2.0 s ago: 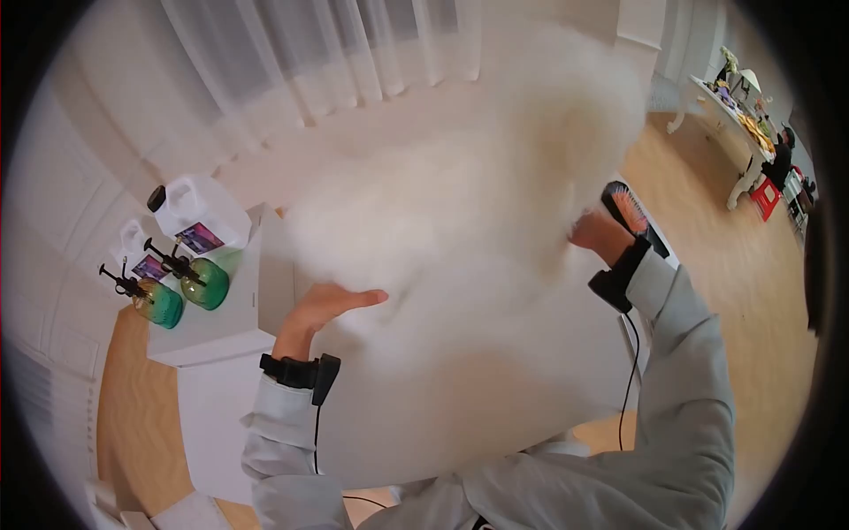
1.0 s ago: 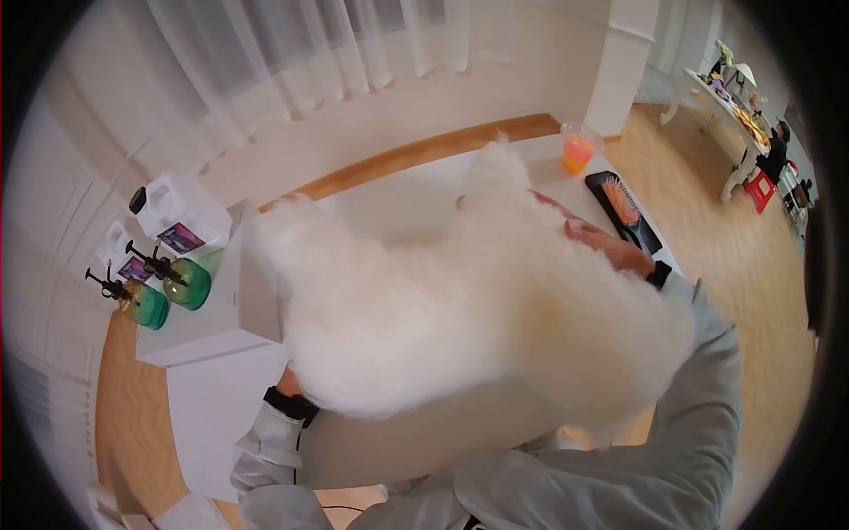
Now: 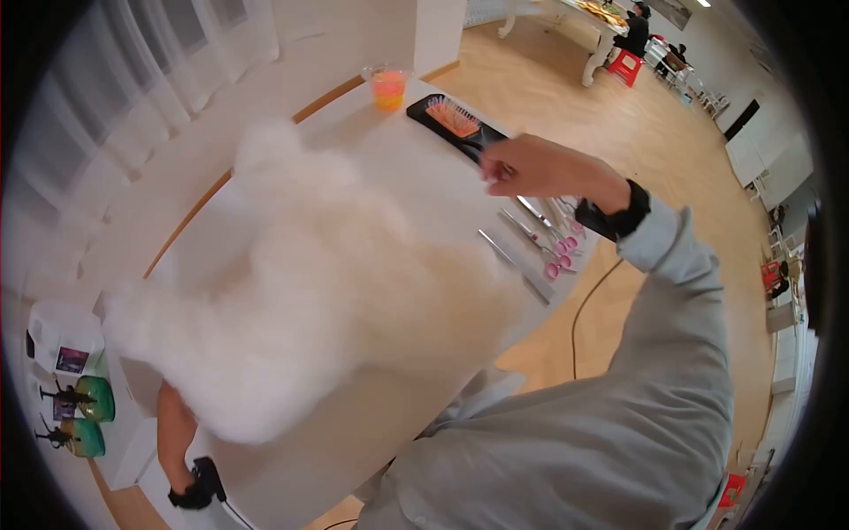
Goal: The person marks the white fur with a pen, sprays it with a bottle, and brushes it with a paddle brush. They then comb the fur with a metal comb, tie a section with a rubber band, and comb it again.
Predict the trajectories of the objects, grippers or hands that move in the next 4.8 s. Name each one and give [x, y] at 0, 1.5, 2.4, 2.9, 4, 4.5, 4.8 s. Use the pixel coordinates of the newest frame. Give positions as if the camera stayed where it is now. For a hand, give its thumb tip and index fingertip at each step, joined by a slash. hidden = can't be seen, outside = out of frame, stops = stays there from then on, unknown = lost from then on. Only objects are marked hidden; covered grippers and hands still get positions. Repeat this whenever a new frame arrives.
fluffy white fur dog model: [312, 294] [256, 354] stops
white marking pen: hidden [134, 314] [148, 318] [148, 328] [146, 324] [143, 325] [150, 303]
left hand: [189, 401]/[181, 374] [158, 388]/[143, 346] [165, 389]/[151, 349] [168, 389]/[155, 350] [171, 389]/[159, 357] [172, 391]/[159, 355] [159, 385]/[144, 344]
right hand: [495, 196]/[492, 181] [144, 315]/[139, 300] [160, 315]/[152, 305] [168, 322]/[159, 319] [163, 316]/[157, 309] [160, 321]/[152, 312] [162, 299]/[159, 288]

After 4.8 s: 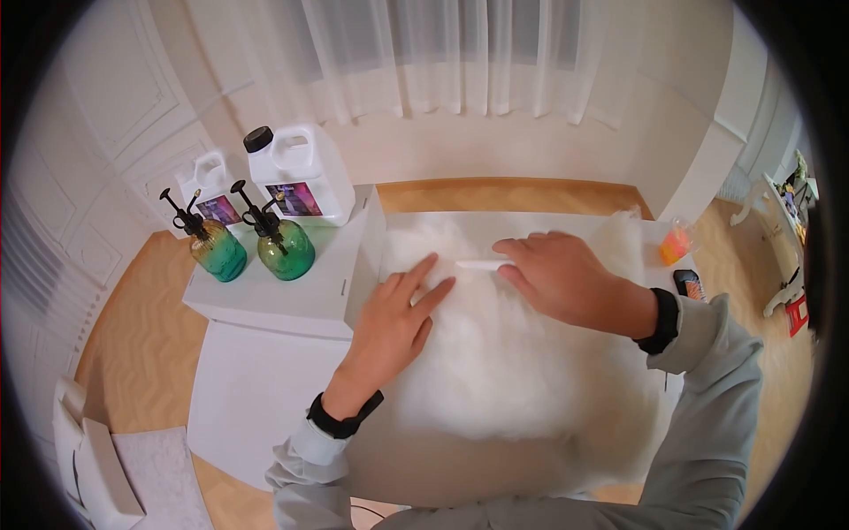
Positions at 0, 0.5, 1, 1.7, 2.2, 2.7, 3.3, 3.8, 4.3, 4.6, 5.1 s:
white marking pen: [491, 265] [505, 239] [490, 274] [517, 272] [508, 282] [505, 296] [518, 322] [523, 324] [523, 314] [530, 308] [531, 312]
left hand: [416, 319]/[451, 285] [434, 309]/[438, 298] [443, 309]/[441, 301] [439, 325]/[455, 316] [435, 331]/[445, 321] [439, 321]/[453, 299] [419, 346]/[460, 334] [424, 349]/[464, 335] [424, 343]/[466, 330] [431, 340]/[466, 328] [453, 326]/[455, 321]
right hand: [509, 274]/[512, 264] [492, 269]/[498, 256] [482, 284]/[493, 274] [498, 278]/[513, 269] [497, 289]/[506, 279] [492, 304]/[504, 293] [506, 332]/[514, 321] [513, 333]/[518, 322] [513, 323]/[519, 310] [520, 317]/[522, 303] [526, 319]/[527, 313]

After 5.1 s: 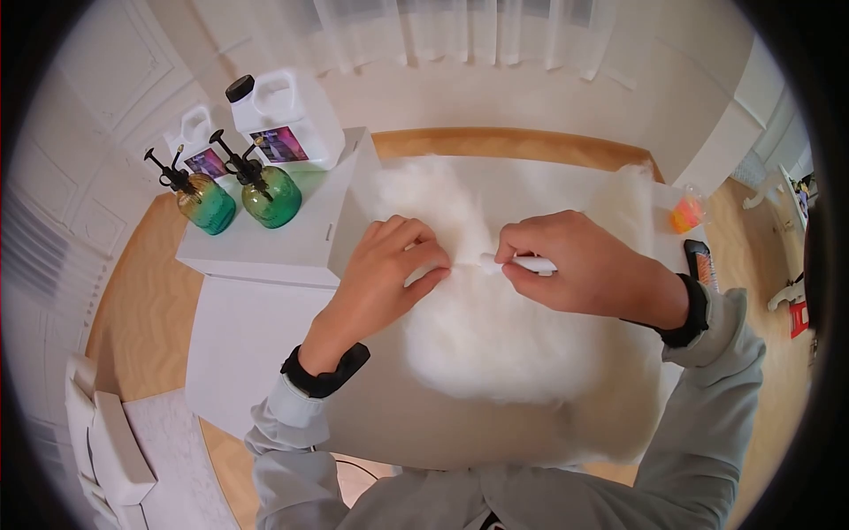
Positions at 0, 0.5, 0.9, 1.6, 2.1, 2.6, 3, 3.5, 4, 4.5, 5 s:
white marking pen: [523, 264] [516, 270] [473, 262] [469, 261] [466, 260] [457, 246] [464, 242] [482, 285] [480, 293] [495, 288] [510, 286]
left hand: [438, 275]/[440, 269] [440, 271]/[445, 262] [455, 238]/[455, 231] [431, 316]/[445, 309] [418, 271]/[438, 257] [419, 244]/[452, 236] [411, 286]/[446, 282] [411, 303]/[455, 293] [405, 303]/[445, 294] [423, 299]/[464, 290] [427, 309]/[469, 301]
right hand: [516, 272]/[518, 265] [522, 284]/[515, 278] [520, 277]/[498, 268] [495, 287]/[477, 283] [513, 269]/[498, 261] [504, 258]/[479, 248] [509, 251]/[485, 243] [529, 294]/[512, 290] [504, 305]/[505, 296] [521, 298]/[517, 289] [532, 293]/[530, 286]

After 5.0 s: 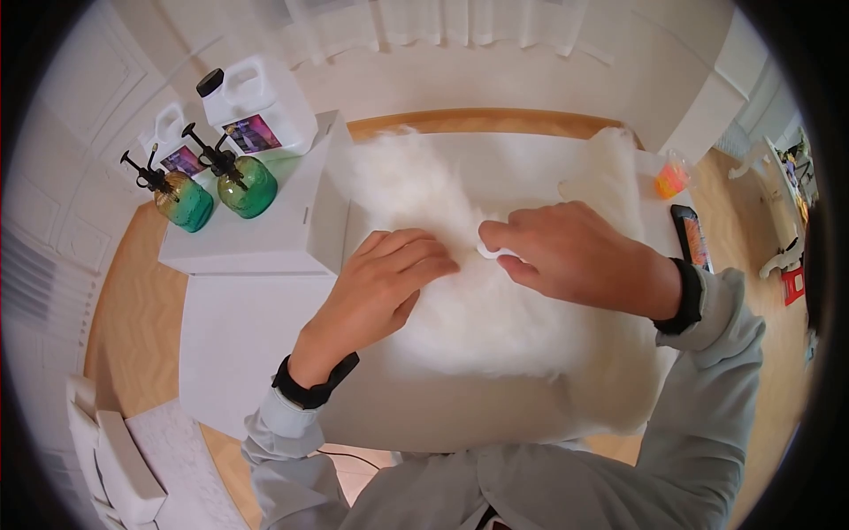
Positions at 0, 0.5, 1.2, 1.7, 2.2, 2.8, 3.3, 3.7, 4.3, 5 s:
white marking pen: [492, 252] [471, 266] [479, 247] [508, 235] [497, 282] [484, 289] [489, 281] [496, 281] [456, 297] [471, 306]
left hand: [409, 284]/[452, 272] [408, 288]/[452, 269] [410, 283]/[443, 274] [397, 274]/[443, 259] [409, 300]/[449, 300] [414, 305]/[452, 300] [413, 311]/[458, 307] [389, 313]/[438, 312] [411, 279]/[477, 265] [399, 329]/[429, 325]
right hand: [516, 257]/[513, 250] [500, 274]/[491, 265] [506, 254]/[511, 248] [528, 244]/[528, 235] [518, 293]/[519, 284] [511, 300]/[509, 293] [522, 290]/[517, 283] [522, 287]/[522, 281] [503, 309]/[490, 309] [494, 314]/[491, 306]

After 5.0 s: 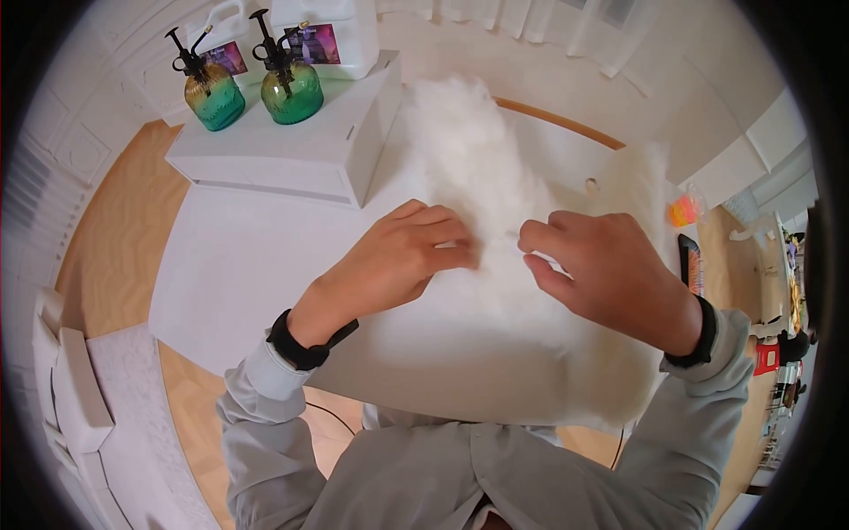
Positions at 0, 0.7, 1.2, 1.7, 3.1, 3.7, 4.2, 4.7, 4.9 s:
white marking pen: [524, 248] [519, 259] [549, 269] [590, 290] [627, 273] [608, 266] [583, 307] [609, 280] [618, 269]
left hand: [430, 265]/[466, 265] [454, 272]/[493, 276] unknown
right hand: [544, 260]/[545, 251] [548, 273]/[547, 269] [555, 278]/[559, 269] [600, 297]/[605, 290] [632, 280]/[637, 271] [631, 286]/[631, 278] [606, 331]/[605, 318] [639, 296]/[639, 289] [633, 290]/[637, 281]

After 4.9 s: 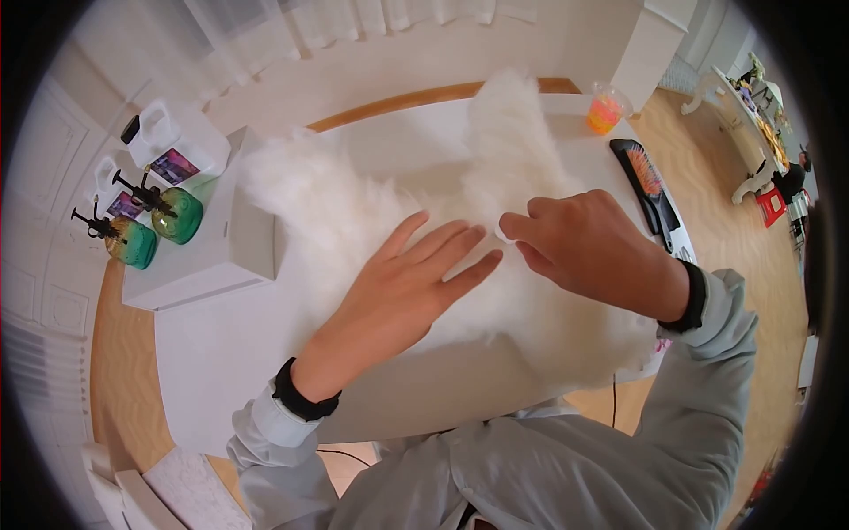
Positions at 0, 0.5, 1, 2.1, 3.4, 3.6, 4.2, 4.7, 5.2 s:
white marking pen: [503, 235] [527, 240] hidden hidden [557, 206] [572, 171] [561, 188] [565, 189] hidden
left hand: [430, 280]/[493, 257] [421, 291]/[481, 280] [414, 292]/[460, 274] [462, 277]/[502, 255] [449, 266]/[497, 243] [454, 229]/[510, 197] [458, 242]/[498, 226] [469, 242]/[516, 222] [472, 247]/[513, 225]
right hand: [534, 247]/[531, 236] [545, 255]/[550, 240] [547, 271]/[542, 261] [568, 236]/[566, 222] [568, 210]/[566, 199] [581, 180]/[581, 166] [563, 189]/[565, 179] [571, 195]/[566, 182] [560, 206]/[558, 191]

